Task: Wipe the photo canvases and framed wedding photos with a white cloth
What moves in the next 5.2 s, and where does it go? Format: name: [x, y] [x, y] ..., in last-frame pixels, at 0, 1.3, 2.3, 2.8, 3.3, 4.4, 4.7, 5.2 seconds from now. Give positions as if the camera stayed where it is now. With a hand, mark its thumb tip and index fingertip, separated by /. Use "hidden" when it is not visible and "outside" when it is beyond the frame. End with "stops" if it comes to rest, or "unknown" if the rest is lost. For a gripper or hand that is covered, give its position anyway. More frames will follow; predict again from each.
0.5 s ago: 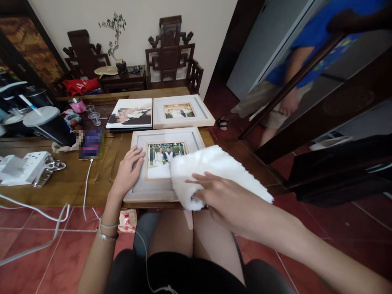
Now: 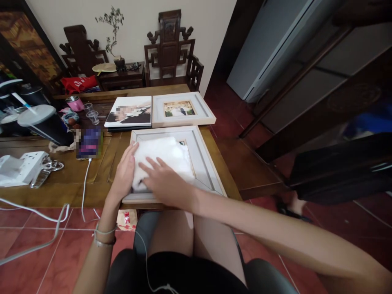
white cloth: [162, 162] [161, 154] [175, 129] [204, 148] [191, 136] [191, 145] [190, 191] [181, 138]
left hand: [133, 156]/[140, 144] [135, 158]/[137, 140] [138, 164]/[151, 157] [137, 163]/[145, 152] [137, 161]/[147, 153] [139, 160]/[143, 150] stops
right hand: [150, 182]/[145, 181] [149, 173]/[144, 172] [171, 143]/[163, 142] [203, 165]/[187, 171] [191, 149]/[178, 150] [186, 167]/[172, 163] [192, 217]/[172, 216] [180, 157]/[167, 155]

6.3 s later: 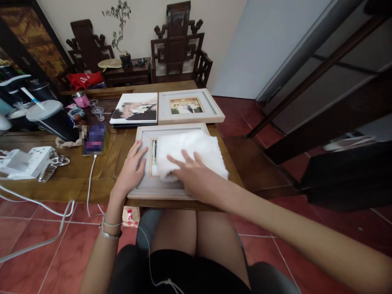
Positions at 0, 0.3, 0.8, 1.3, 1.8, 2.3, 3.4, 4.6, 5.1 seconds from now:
white cloth: [190, 158] [195, 195] [184, 132] [187, 180] [181, 139] [182, 171] [214, 134] [204, 135] [196, 170]
right hand: [186, 182]/[172, 179] [194, 223]/[170, 217] [183, 152]/[167, 150] [187, 208]/[166, 204] [175, 162]/[162, 160] [182, 194]/[162, 191] [207, 150]/[190, 151] [200, 154]/[181, 151] [205, 190]/[179, 192]

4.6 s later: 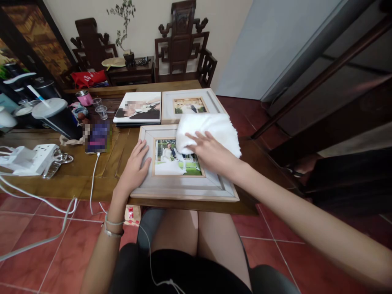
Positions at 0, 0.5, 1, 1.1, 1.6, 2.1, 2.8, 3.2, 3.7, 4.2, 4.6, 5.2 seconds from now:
white cloth: [207, 135] [199, 170] [222, 128] [218, 134] [218, 173] [206, 125] [210, 128] [214, 139] [220, 167] [208, 127] [227, 190] [210, 129]
right hand: [203, 154]/[184, 151] [207, 191]/[181, 192] [219, 145]/[202, 140] [222, 152]/[203, 147] [221, 197]/[195, 195] [203, 141]/[186, 137] [218, 143]/[196, 140] [224, 161]/[200, 160] [228, 189]/[199, 189] [202, 145]/[186, 141] [232, 217]/[201, 218] [205, 146]/[187, 139]

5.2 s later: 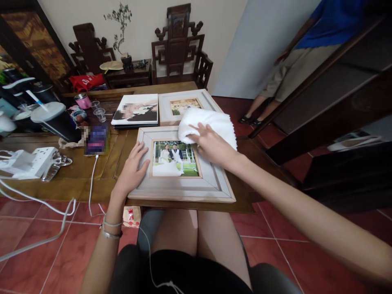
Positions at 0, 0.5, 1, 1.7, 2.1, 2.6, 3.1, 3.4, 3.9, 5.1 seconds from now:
white cloth: [207, 129] [217, 182] [205, 135] [190, 175] [209, 175] [176, 176] [188, 151] [199, 184] [187, 125] [215, 159]
left hand: [149, 160]/[151, 149] [149, 159]/[150, 148] [149, 159]/[151, 148] [148, 159]/[151, 148] [149, 159]/[151, 148] [145, 152]/[150, 147] [146, 155]/[150, 148] [146, 158]/[150, 149] unknown
right hand: [203, 146]/[185, 140] [220, 210]/[188, 206] [201, 153]/[181, 146] [181, 200]/[163, 198] [202, 201]/[182, 200] [173, 203]/[158, 201] [180, 176]/[168, 173] [194, 211]/[176, 214] [189, 143]/[165, 142] [216, 181]/[194, 185]

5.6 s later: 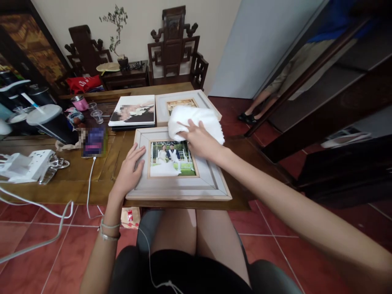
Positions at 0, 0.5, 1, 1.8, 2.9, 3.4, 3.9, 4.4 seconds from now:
white cloth: [195, 126] [197, 175] [180, 133] [164, 134] [172, 129] [227, 158] [172, 177] [230, 160]
left hand: [144, 160]/[149, 150] [144, 159]/[149, 149] [143, 158]/[145, 145] [139, 154]/[138, 139] [141, 159]/[151, 151] stops
right hand: [194, 144]/[174, 139] [198, 197]/[177, 201] [177, 155]/[162, 153] [151, 151]/[146, 152] [172, 142]/[161, 144] [221, 182]/[200, 182] [161, 202]/[151, 198] [229, 178]/[208, 181]

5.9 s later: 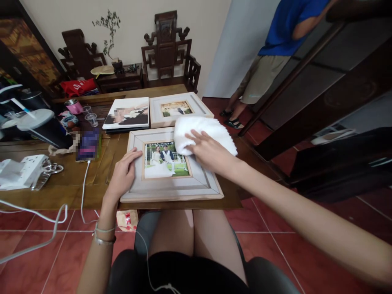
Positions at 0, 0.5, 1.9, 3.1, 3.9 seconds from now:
white cloth: [203, 136] [212, 157] [196, 134] [187, 132] [186, 141]
right hand: [200, 150]/[186, 149] [205, 180]/[191, 177] [190, 151]/[179, 149] [183, 145]/[174, 147] [182, 157]/[167, 152]

